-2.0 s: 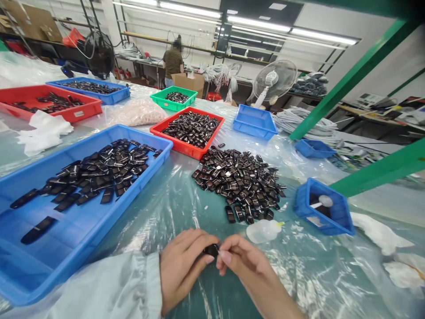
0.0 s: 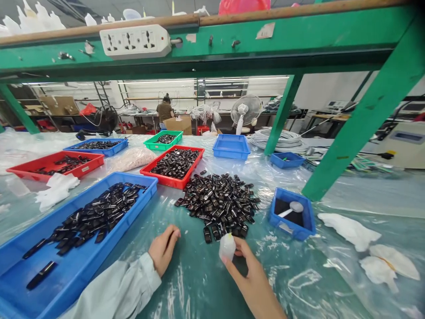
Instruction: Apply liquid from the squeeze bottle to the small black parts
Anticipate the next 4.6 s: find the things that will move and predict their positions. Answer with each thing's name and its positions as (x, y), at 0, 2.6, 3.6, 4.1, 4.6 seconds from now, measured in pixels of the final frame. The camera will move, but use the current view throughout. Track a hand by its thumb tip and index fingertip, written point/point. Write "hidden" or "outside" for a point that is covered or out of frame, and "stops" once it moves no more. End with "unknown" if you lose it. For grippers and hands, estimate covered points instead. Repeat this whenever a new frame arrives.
translucent squeeze bottle with yellow nozzle: (227, 247) hidden hidden hidden (227, 275)
left hand: (178, 228)/(179, 239) (191, 280)/(191, 269) (182, 267)/(192, 254) (183, 267)/(190, 256) (183, 268)/(190, 257)

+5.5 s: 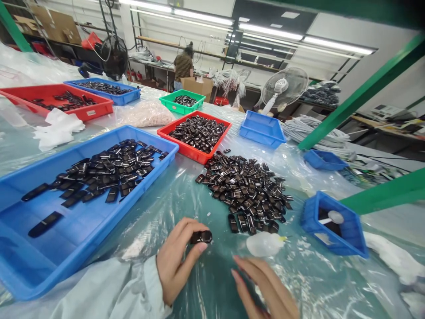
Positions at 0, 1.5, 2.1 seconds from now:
small black plastic part: (201, 237) (214, 274) hidden
left hand: (202, 241)/(209, 235) (208, 277)/(224, 263) (198, 190)/(199, 179)
right hand: (241, 270)/(234, 258) (231, 283)/(227, 278) (255, 250)/(256, 232)

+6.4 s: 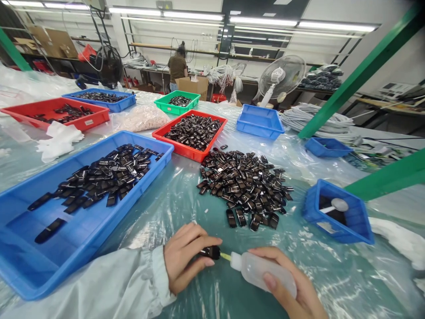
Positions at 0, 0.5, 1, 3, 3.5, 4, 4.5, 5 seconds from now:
translucent squeeze bottle with yellow nozzle: (263, 273) (264, 273) (265, 274) (258, 239) stops
small black plastic part: (211, 252) (212, 256) (211, 254) (201, 249) (205, 249) (196, 237) (199, 249) (179, 219)
left hand: (213, 259)/(222, 241) (212, 260)/(223, 245) (211, 258)/(221, 244) (205, 256)/(210, 243) (205, 254)/(214, 242) (199, 241)/(206, 232) (201, 254)/(210, 242) (184, 223)/(190, 212)

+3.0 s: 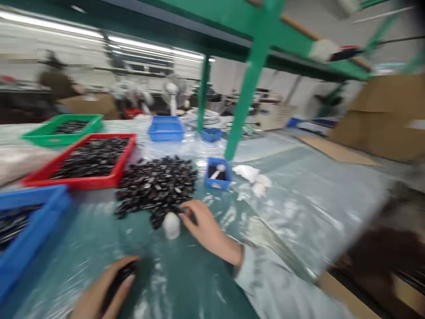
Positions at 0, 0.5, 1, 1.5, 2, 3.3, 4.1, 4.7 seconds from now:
small black plastic part: (125, 273) (122, 271) (107, 268) (109, 277) (78, 266) (101, 289) hidden hidden
left hand: (130, 276)/(136, 260) (122, 275)/(132, 257) (110, 269)/(119, 253) (111, 280)/(121, 261) (83, 266)/(93, 249) (101, 295)/(118, 269) (24, 286)/outside (137, 215)/(134, 209)
right hand: (179, 213)/(179, 208) (174, 238)/(166, 241) (137, 236)/(128, 233) (135, 225)/(131, 222) (131, 244)/(122, 245) (100, 283)/(119, 266) (158, 231)/(161, 229) (169, 231)/(170, 220)

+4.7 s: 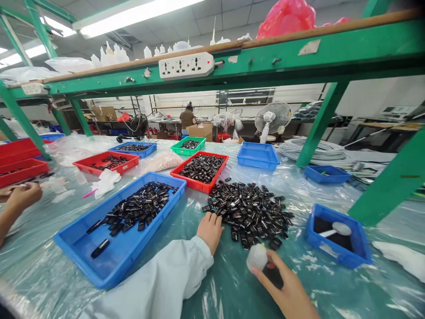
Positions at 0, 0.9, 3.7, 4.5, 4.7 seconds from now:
translucent squeeze bottle with yellow nozzle: (257, 258) (256, 261) hidden hidden (263, 282)
small black plastic part: hidden hidden (214, 255) (220, 266) (220, 268)
left hand: (222, 226)/(220, 219) (209, 217)/(207, 212) (220, 257)/(224, 256) (221, 269)/(227, 261) (221, 270)/(227, 262)

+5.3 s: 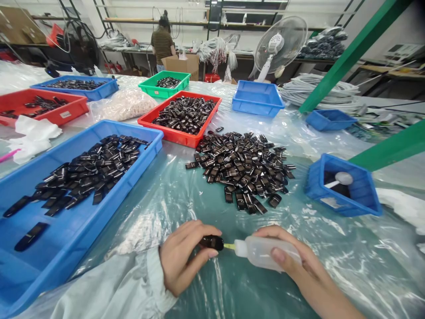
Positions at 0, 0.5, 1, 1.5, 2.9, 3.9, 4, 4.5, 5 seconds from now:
translucent squeeze bottle with yellow nozzle: (267, 253) (267, 253) (267, 252) (265, 251) (264, 225) stops
small black plastic part: (212, 242) (212, 242) (212, 242) (211, 241) (189, 210) (205, 237) (206, 239) (209, 249) (209, 259)
left hand: (214, 246)/(220, 235) (212, 246)/(221, 236) (214, 246)/(223, 233) (214, 245)/(222, 233) (189, 210)/(198, 210) (202, 243)/(213, 231) (203, 245)/(214, 233) (205, 255)/(219, 240) (209, 268)/(220, 249)
right hand: (270, 241)/(253, 241) (268, 243)/(254, 241) (270, 241)/(255, 240) (269, 240)/(253, 239) (256, 258)/(249, 249) (218, 238)/(219, 240) (220, 239)/(220, 242) (218, 248)/(221, 242) (215, 258)/(219, 249)

